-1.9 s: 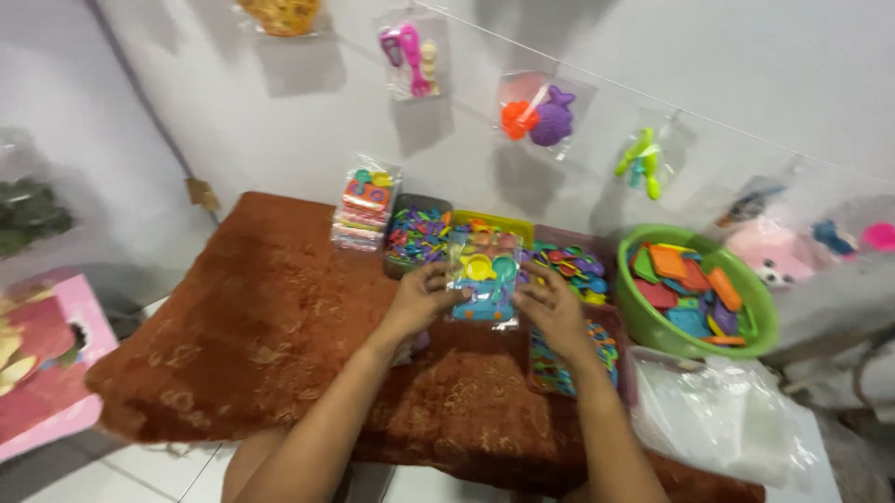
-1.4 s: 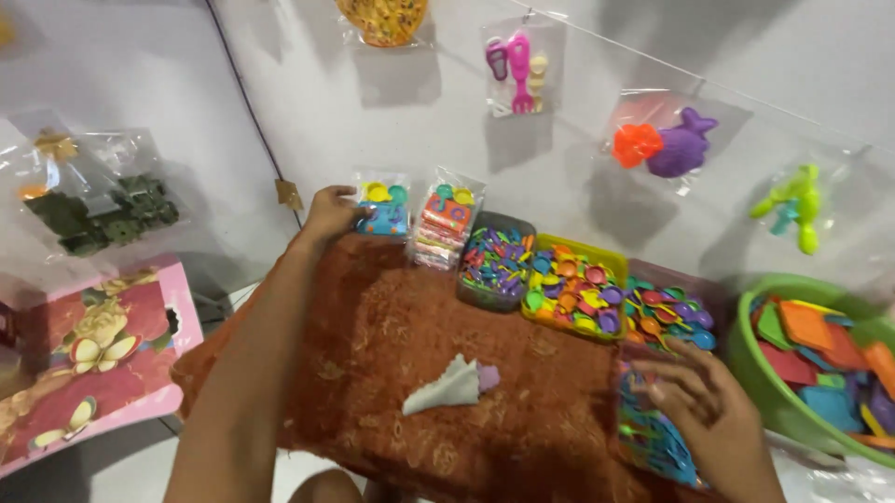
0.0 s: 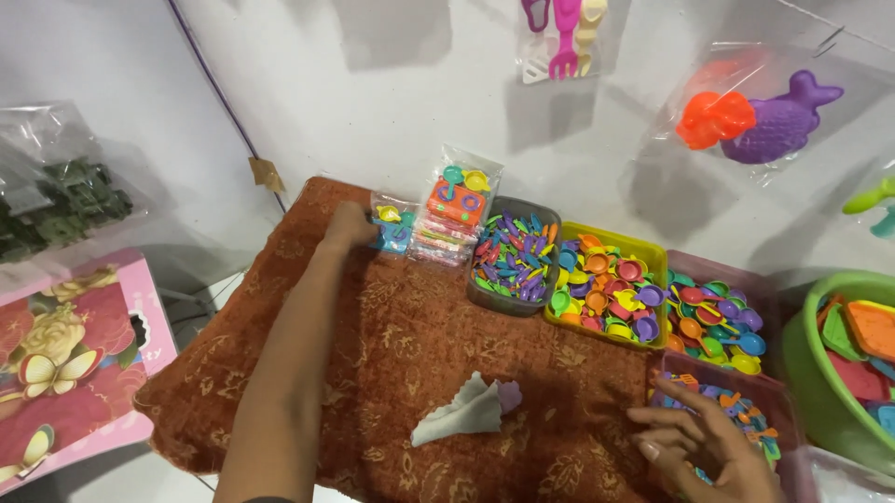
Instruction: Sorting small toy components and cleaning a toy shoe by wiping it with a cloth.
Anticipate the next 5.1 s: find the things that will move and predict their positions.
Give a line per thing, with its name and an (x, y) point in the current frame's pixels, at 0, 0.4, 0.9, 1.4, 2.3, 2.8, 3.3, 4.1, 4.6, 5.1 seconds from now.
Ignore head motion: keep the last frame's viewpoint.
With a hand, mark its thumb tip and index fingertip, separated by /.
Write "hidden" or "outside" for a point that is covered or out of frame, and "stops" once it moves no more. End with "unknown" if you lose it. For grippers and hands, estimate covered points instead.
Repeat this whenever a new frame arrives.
clear bag with blue toy stove and small pans: (393, 226) (393, 228) (344, 245) stops
purple and white cloth: (466, 411) (466, 411) (380, 394) (354, 406) (481, 361) (498, 375) (500, 369) (503, 362) (498, 365) (504, 359)
orange rectangular toy with blue rings: (888, 452) (888, 452) (888, 452) (766, 399) (599, 326) (600, 368) (610, 395) (583, 364) (585, 370) (586, 357)
left hand: (372, 232)/(369, 218) (374, 219)/(367, 197) (384, 396)/(385, 387) (304, 421)/(314, 407) (442, 326)/(474, 321) (486, 320)/(514, 317) (492, 319)/(518, 326) (493, 312)/(507, 320) (485, 322)/(504, 315) (489, 322)/(511, 324)
right hand: (656, 457)/(660, 388) (639, 421)/(639, 365) (547, 304)/(548, 285) (627, 277)/(633, 270) (528, 317)/(532, 319) (509, 369)/(521, 360) (513, 391)/(510, 359) (532, 369)/(519, 349) (510, 375)/(501, 355) (527, 362)/(516, 343)

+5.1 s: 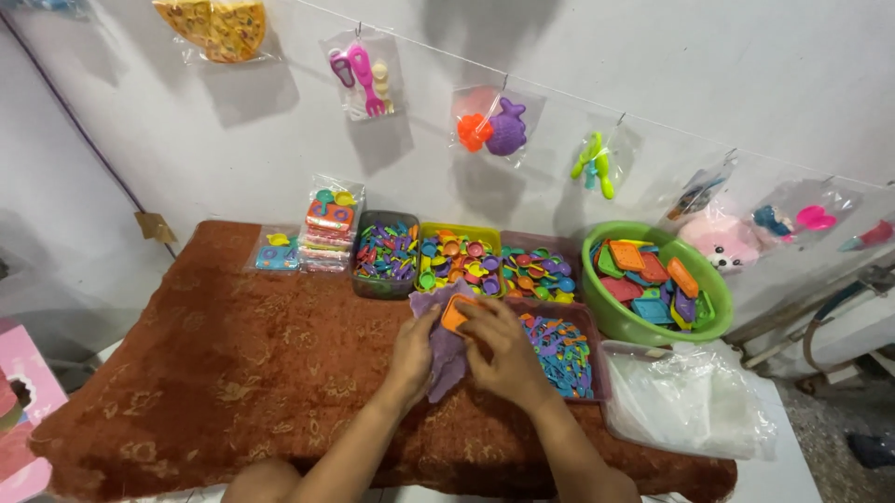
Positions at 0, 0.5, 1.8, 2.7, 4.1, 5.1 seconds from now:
orange rectangular toy with blue rings: (457, 316) (456, 320) (464, 319) (465, 327) (461, 315) (462, 337)
left hand: (434, 313)/(455, 312) (436, 309)/(443, 315) (436, 317)/(454, 314) (434, 309)/(443, 322) (431, 303)/(444, 317) (460, 317)/(446, 315)
right hand: (471, 345)/(459, 328) (460, 342)/(439, 330) (454, 345)/(455, 330) (465, 353)/(456, 327) (462, 342)/(456, 335) (465, 324)/(479, 296)

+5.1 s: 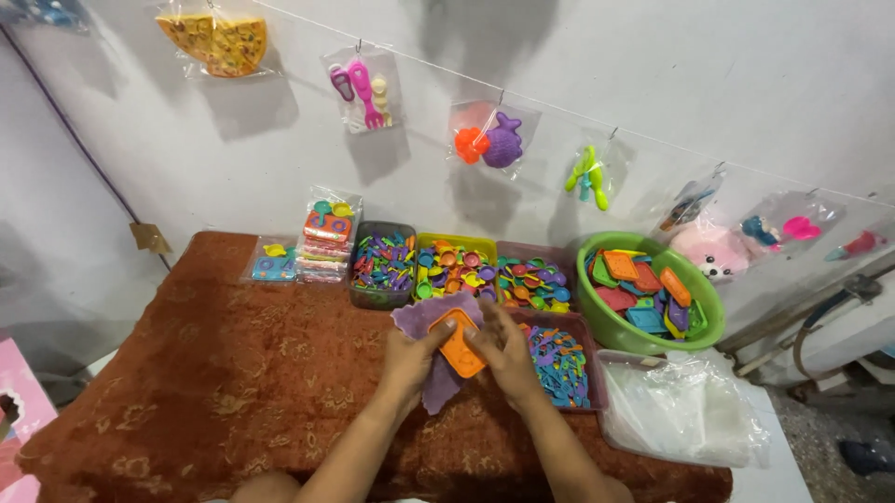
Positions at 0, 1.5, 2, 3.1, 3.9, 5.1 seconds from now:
purple and white cloth: (436, 352) (463, 296) (461, 305) (460, 321) (435, 324) (438, 316)
orange rectangular toy with blue rings: (460, 342) (432, 306) (431, 307) (458, 321) (411, 301) hidden
left hand: (459, 322)/(445, 321) (420, 305)/(444, 303) (420, 306)/(445, 301) (458, 325)/(454, 308) (389, 296)/(421, 298) (422, 310)/(447, 302)
right hand: (464, 330)/(478, 301) (436, 359)/(446, 319) (445, 351)/(446, 329) (454, 353)/(459, 297) (447, 345)/(438, 312) (444, 348)/(437, 317)

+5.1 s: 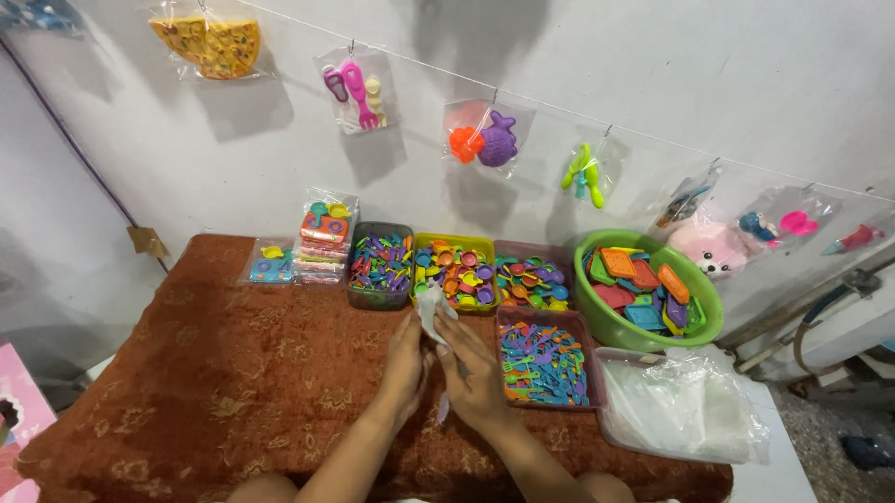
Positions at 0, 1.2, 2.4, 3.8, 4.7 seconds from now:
purple and white cloth: (434, 319) (461, 338) (449, 345) (442, 330) (437, 327)
orange rectangular toy with blue rings: hidden (450, 331) (421, 315) (422, 310) (423, 324)
left hand: (418, 312)/(443, 304) (446, 328)/(445, 306) (391, 301)/(425, 291) (410, 306)/(422, 302) (416, 309)/(449, 307)
right hand: (439, 351)/(432, 319) (464, 327)/(455, 302) (456, 336)/(449, 309) (446, 346)/(443, 312) (445, 344)/(431, 316)

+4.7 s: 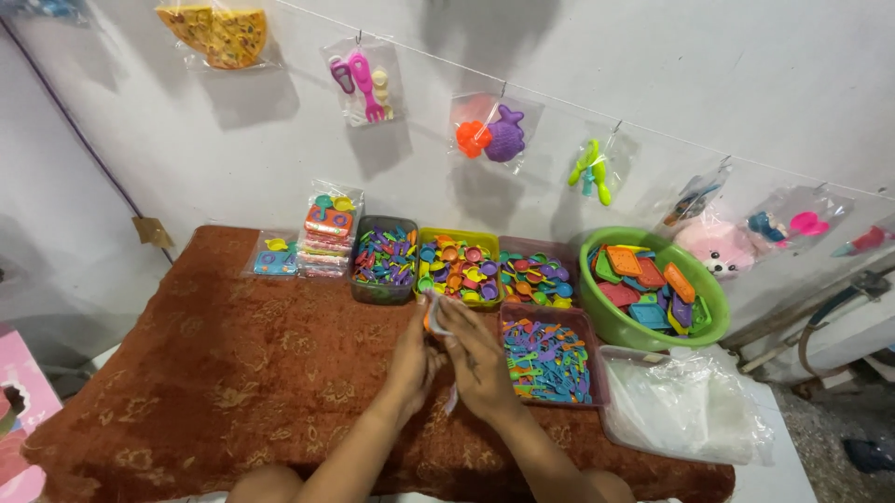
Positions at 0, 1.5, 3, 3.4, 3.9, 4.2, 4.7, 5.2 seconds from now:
purple and white cloth: (441, 323) (431, 320) (468, 326) (448, 353) (453, 353) (460, 347) (444, 303) (470, 346)
orange rectangular toy with blue rings: (427, 320) hidden (443, 326) (448, 338) (452, 332) (453, 332) (430, 339) (437, 331)
left hand: (419, 305)/(452, 303) (409, 310)/(445, 317) (427, 291)/(448, 309) (435, 312)/(460, 323) (445, 318)/(460, 323) (451, 321)/(444, 308) (412, 304)/(442, 300) (416, 301)/(447, 306)
right hand: (448, 340)/(434, 312) (440, 343)/(425, 320) (487, 318)/(478, 308) (460, 339)/(453, 303) (466, 339)/(459, 303) (468, 329)/(455, 309) (446, 347)/(432, 312) (497, 320)/(489, 305)

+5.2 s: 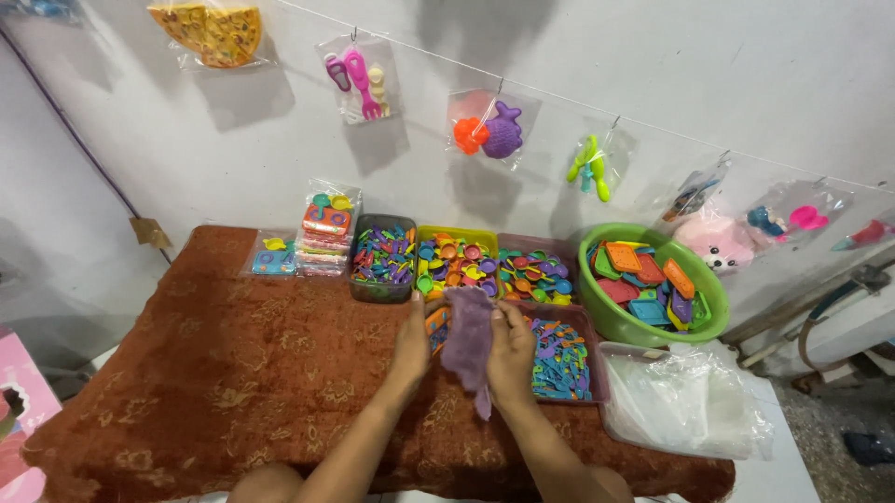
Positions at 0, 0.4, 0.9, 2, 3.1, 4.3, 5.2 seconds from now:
purple and white cloth: (470, 342) (441, 323) (446, 315) (452, 325) (454, 324) (458, 333) (443, 317)
orange rectangular toy with blue rings: (436, 327) (431, 336) (434, 336) (446, 341) (434, 323) (447, 310) (439, 339)
left hand: (415, 297)/(447, 302) (408, 302)/(448, 317) (413, 304)/(449, 322) (449, 323)/(454, 301) (446, 338)/(443, 293) (445, 326)/(450, 292) (425, 314)/(457, 311)
right hand: (496, 316)/(488, 301) (448, 338)/(437, 306) (454, 340)/(445, 303) (464, 333)/(459, 291) (470, 339)/(456, 308) (464, 329)/(458, 299) (456, 335)/(442, 301)

